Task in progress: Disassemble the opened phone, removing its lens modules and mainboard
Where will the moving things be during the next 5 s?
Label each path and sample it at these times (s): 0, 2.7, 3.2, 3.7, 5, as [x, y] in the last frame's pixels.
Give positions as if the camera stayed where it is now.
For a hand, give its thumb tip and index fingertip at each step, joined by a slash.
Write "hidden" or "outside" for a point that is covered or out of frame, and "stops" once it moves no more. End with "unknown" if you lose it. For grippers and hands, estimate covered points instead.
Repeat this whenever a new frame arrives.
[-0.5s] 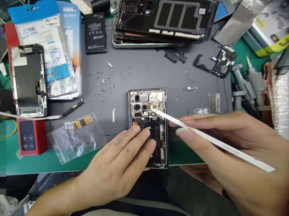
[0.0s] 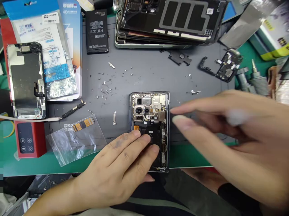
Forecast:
white plastic pry tool: [236, 117] hidden [206, 104] [207, 100] [205, 99]
left hand: [149, 173]/[153, 149] [153, 155]/[142, 127] [153, 156]/[141, 126] [152, 157]/[141, 126] [149, 156]/[146, 127]

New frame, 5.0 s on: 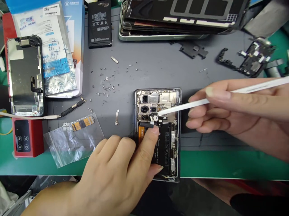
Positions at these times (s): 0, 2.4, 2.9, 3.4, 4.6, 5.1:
white plastic pry tool: [226, 96] hidden [240, 113] [217, 128] hidden hidden

